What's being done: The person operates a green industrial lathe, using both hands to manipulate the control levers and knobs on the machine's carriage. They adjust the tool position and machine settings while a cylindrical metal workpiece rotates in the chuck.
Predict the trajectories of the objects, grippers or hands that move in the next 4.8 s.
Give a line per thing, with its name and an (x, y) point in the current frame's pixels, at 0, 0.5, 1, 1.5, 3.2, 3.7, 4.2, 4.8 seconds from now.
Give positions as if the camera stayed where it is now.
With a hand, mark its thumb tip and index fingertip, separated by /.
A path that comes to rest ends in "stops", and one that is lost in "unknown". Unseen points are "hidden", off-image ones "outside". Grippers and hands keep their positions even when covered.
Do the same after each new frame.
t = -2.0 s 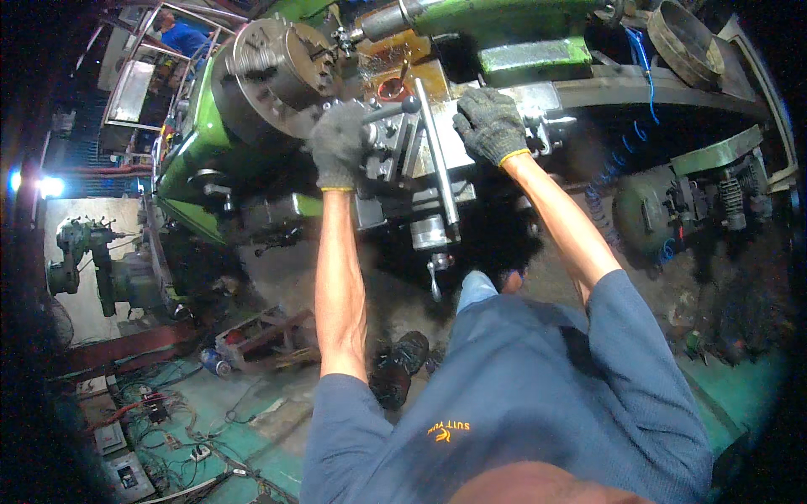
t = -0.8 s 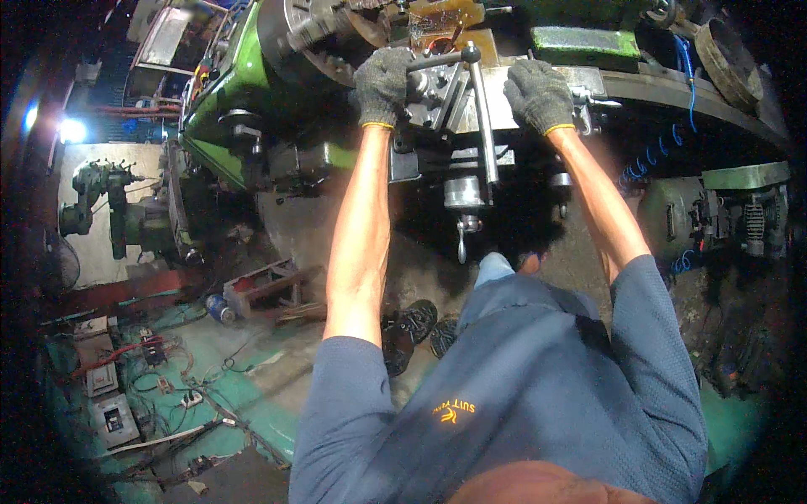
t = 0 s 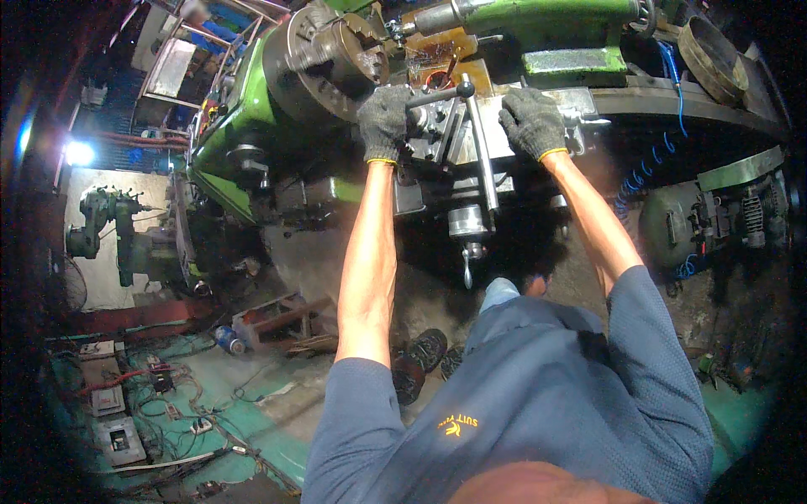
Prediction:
left hand: (404, 97)/(404, 92) (402, 93)/(407, 93) (403, 94)/(407, 93) (403, 96)/(405, 94) (406, 76)/(408, 83) unknown

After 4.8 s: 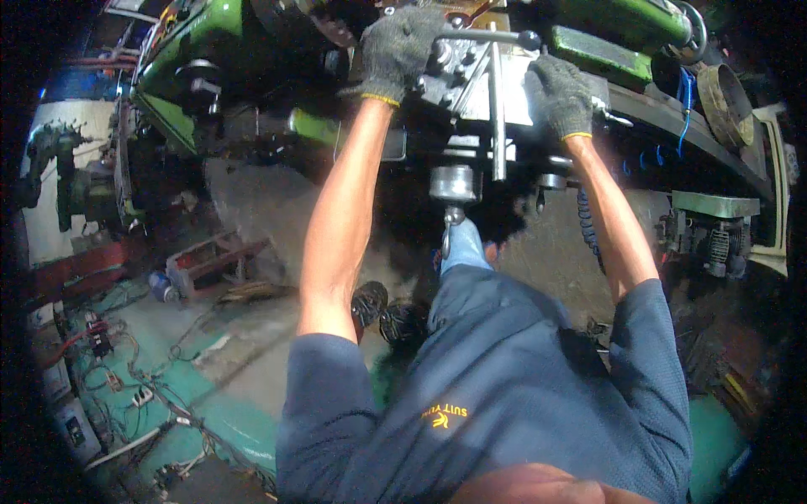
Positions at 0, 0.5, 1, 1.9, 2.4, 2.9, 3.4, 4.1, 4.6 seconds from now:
left hand: (436, 21)/(439, 19) (450, 23)/(442, 37) (454, 32)/(451, 35) (457, 30)/(447, 28) (441, 31)/(438, 32) (425, 35)/(424, 33) (522, 39)/(506, 38) (520, 58)/(509, 48) (529, 65)/(537, 53)
right hand: (530, 77)/(537, 68) (537, 82)/(543, 72) (538, 82)/(545, 70) (540, 82)/(546, 72) (534, 83)/(542, 76) (539, 84)/(544, 70) (688, 50)/(701, 49) (689, 30)/(695, 36) (693, 37)/(699, 41)

